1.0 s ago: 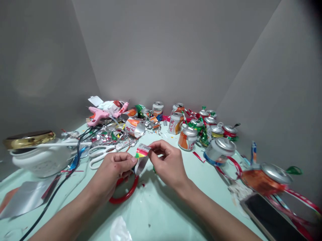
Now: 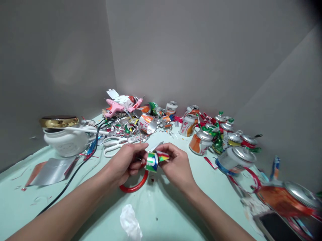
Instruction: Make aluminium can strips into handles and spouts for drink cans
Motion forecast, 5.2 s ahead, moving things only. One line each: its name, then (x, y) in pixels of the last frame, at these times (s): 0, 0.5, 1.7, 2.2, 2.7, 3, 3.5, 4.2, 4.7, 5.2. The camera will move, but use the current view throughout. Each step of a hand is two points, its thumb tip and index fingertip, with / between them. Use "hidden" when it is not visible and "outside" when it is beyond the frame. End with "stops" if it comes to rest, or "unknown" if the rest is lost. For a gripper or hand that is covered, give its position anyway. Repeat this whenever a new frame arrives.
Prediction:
scissors with red and green handles: (138, 175) (138, 175) (138, 175) (138, 175) (138, 175) (142, 161) (144, 146) (150, 159) (150, 161) (151, 162)
green and silver aluminium strip: (153, 161) (166, 152) (167, 157) (159, 167) (156, 168) (164, 157) (172, 149) (166, 152) (163, 155) (163, 154)
right hand: (158, 160)/(157, 152) (160, 151)/(168, 146) (164, 156)/(166, 147) (159, 149)/(165, 144) (161, 144)/(162, 149) (177, 137)/(176, 139) (187, 132)/(185, 132) (183, 126)/(183, 134) (183, 130)/(181, 136) (180, 133)/(181, 137)

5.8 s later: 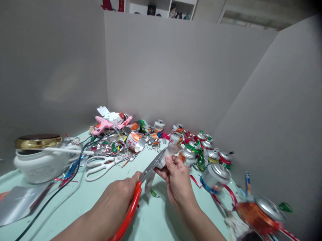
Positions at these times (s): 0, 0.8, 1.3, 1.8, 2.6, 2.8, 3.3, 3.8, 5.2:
scissors with red and green handles: (138, 183) (139, 186) (136, 183) (127, 172) (117, 179) stops
green and silver aluminium strip: (151, 176) (151, 175) (148, 177) (151, 177) (195, 178) (208, 174) (165, 211) (162, 221) (162, 223)
left hand: (135, 198)/(142, 192) (139, 201)/(141, 195) (130, 195)/(137, 187) (125, 178)/(126, 182) (153, 240)/outside (152, 176)/(157, 177) (164, 210)/(174, 201) (159, 225)/(167, 194) (160, 226)/(166, 191)
right hand: (167, 153)/(167, 158) (164, 155)/(166, 158) (159, 157)/(158, 158) (159, 158)/(161, 163) (205, 165)/(207, 169) (195, 174)/(195, 178) (169, 190)/(168, 195) (183, 206)/(179, 208) unknown

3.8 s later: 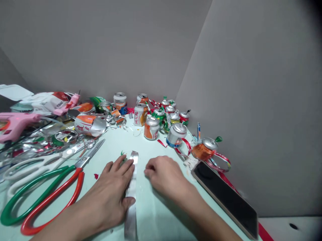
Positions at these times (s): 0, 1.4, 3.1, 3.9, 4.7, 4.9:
green and silver aluminium strip: (132, 191) (132, 193) (133, 190) (132, 190) (135, 179) (135, 178)
short orange and white can pot: (151, 129) (151, 129) (151, 129) (151, 129) (135, 135) (138, 135)
left hand: (129, 197)/(135, 167) (128, 198)/(134, 165) (128, 201)/(135, 166) (128, 200)/(135, 166) (131, 206)/(134, 167) (130, 205)/(131, 170)

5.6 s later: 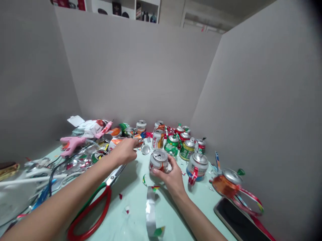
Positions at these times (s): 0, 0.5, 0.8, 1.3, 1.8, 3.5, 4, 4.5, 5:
short orange and white can pot: (158, 163) (160, 163) (160, 163) (160, 163) (158, 164) (156, 168) stops
round silver can lid: (145, 149) (145, 149) (147, 150) (145, 148) (145, 146) (153, 161) (155, 162) stops
left hand: (133, 153)/(138, 151) (146, 149)/(147, 143) (142, 152)/(149, 149) (145, 154)/(148, 140) (150, 151)/(149, 143) (157, 152)/(149, 155) (159, 152)/(151, 157) (159, 156)/(152, 157) (159, 152)/(155, 157)
right hand: (154, 169)/(162, 155) (157, 170)/(166, 157) (157, 170)/(166, 156) (157, 170)/(166, 156) (155, 171)/(165, 156) (152, 176)/(161, 157) stops

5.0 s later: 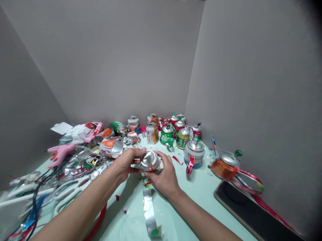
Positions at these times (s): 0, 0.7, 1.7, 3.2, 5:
green and silver aluminium strip: (149, 210) (146, 229) hidden hidden hidden
short orange and white can pot: (151, 165) (148, 151) (143, 160) stops
round silver can lid: (148, 159) (147, 144) (142, 153) (154, 153) (142, 145)
left hand: (149, 148)/(146, 154) (137, 198)/(149, 195) unknown
right hand: (148, 172)/(155, 152) (143, 159)/(150, 145) (139, 168)/(145, 151) (143, 159)/(146, 142) (144, 141)/(146, 144)

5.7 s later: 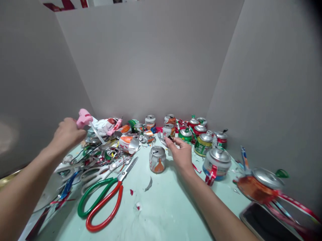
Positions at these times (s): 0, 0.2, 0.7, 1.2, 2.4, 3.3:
pink hot glue gun: (97, 127) (100, 123) (133, 146) (143, 148) (148, 149) (147, 151)

